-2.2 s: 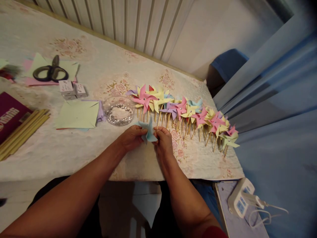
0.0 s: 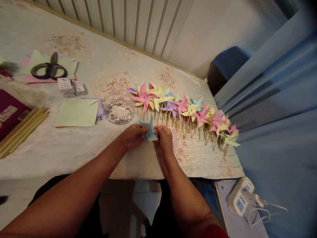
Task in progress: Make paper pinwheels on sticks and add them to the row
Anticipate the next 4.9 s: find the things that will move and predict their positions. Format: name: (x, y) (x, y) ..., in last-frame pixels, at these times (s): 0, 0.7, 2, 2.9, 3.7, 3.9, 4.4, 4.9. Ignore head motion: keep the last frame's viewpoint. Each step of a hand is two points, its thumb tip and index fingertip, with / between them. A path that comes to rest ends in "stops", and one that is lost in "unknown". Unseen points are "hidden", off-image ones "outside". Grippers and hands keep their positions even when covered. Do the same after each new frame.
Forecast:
light blue paper pinwheel on a stick: (150, 130) (150, 129) (143, 130) stops
left hand: (150, 130)/(150, 130) (150, 130)/(151, 131) (146, 129)/(141, 128) stops
right hand: (157, 128)/(156, 128) (156, 130)/(156, 125) (147, 129)/(148, 131) (145, 131)/(146, 132) stops

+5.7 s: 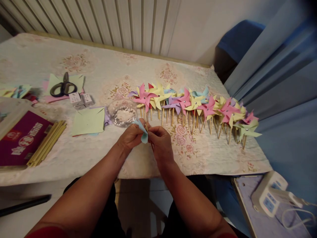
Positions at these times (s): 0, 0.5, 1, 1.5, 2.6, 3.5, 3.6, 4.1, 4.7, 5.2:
light blue paper pinwheel on a stick: (143, 130) (144, 130) (144, 130) (144, 130) (144, 131) (146, 123) (148, 122) (151, 119) stops
left hand: (148, 131)/(143, 128) (148, 130)/(144, 128) (149, 130)/(144, 127) (149, 131)/(145, 127) (149, 132)/(144, 128) (147, 123)/(145, 120) (146, 121)/(147, 121) (145, 119)/(147, 123) (147, 121)/(146, 124) (149, 123)/(149, 126)
right hand: (146, 131)/(148, 133) (147, 131)/(149, 133) (148, 132)/(149, 133) (148, 132)/(149, 133) (147, 133)/(148, 134) (151, 136)/(151, 137) (151, 136)/(152, 136) (154, 135)/(155, 134) stops

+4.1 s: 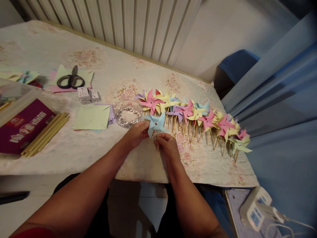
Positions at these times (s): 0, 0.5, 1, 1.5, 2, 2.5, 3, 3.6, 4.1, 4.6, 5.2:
light blue paper pinwheel on a stick: (157, 124) (156, 124) (156, 124) (158, 124) (165, 121) (164, 118) (163, 117) (163, 118) (158, 121) (156, 121) (155, 121)
left hand: (151, 122)/(152, 126) (152, 125)/(150, 127) (154, 127)/(153, 129) (155, 128)/(154, 131) (159, 140)/(157, 138) (160, 143)/(158, 142) (160, 141)/(157, 140) (157, 134)/(154, 134) (154, 125)/(150, 131) (153, 125)/(149, 131) (153, 124)/(149, 128)
right hand: (157, 139)/(158, 138) (156, 138)/(157, 137) (156, 138)/(157, 137) (155, 138)/(156, 136) (160, 135)/(162, 132) (160, 133)/(162, 131) (156, 134)/(158, 137) (158, 135)/(159, 138) (154, 137)/(156, 138) stops

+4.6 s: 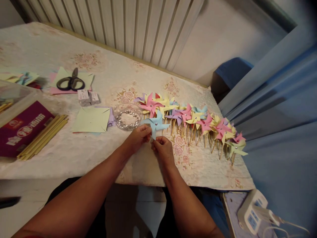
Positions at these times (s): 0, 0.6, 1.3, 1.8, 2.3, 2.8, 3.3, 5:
light blue paper pinwheel on a stick: (156, 124) (155, 124) (154, 124) (155, 124) (155, 124) (156, 124) (163, 125) hidden
left hand: (153, 128)/(149, 134) (153, 127)/(149, 132) (153, 128)/(152, 129) (153, 128)/(150, 132) (154, 133)/(151, 132) (153, 134)/(150, 132) (148, 135)/(145, 133) unknown
right hand: (152, 140)/(155, 142) (152, 141)/(154, 142) (152, 141)/(154, 143) (153, 141)/(154, 142) (153, 141)/(155, 142) (154, 141)/(155, 142) (160, 143)/(162, 144) (54, 140)/(54, 143)

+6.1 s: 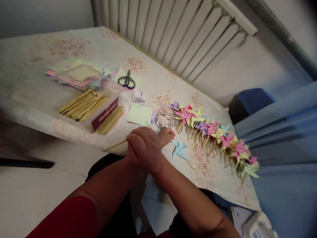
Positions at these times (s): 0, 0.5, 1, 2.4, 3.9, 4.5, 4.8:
thin wooden stick: (120, 143) (200, 163) (196, 159) (191, 158) stops
left hand: (174, 136)/(174, 136) (177, 142)/(177, 142) (181, 156)/(184, 146) (179, 152)/(181, 150) stops
right hand: (131, 140)/(124, 140) (203, 169)/(199, 165) (203, 164)/(198, 161) (194, 159)/(190, 157) stops

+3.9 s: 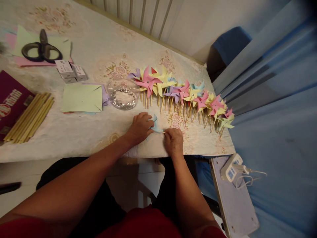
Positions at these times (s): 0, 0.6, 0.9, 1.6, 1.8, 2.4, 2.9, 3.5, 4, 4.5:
thin wooden stick: (164, 133) (165, 132) (165, 132) (167, 133) (172, 132) (171, 132) (172, 130) (174, 135) (168, 144) (167, 145)
left hand: (152, 129)/(153, 128) (152, 129)/(153, 128) (152, 130)/(153, 128) (152, 130)/(153, 128) (153, 130)/(154, 127) (147, 119)/(153, 118) (149, 121)/(152, 122) (149, 132)/(151, 127) (151, 135)/(151, 129) (152, 136)/(154, 132)
right hand: (167, 133)/(163, 133) (168, 133)/(165, 133) (168, 132)/(165, 133) (170, 133)/(167, 133) (178, 134)/(176, 134) (171, 135)/(169, 138) (171, 131)/(169, 132) (177, 139)/(173, 136) (175, 150)/(169, 146) (172, 149)/(167, 146)

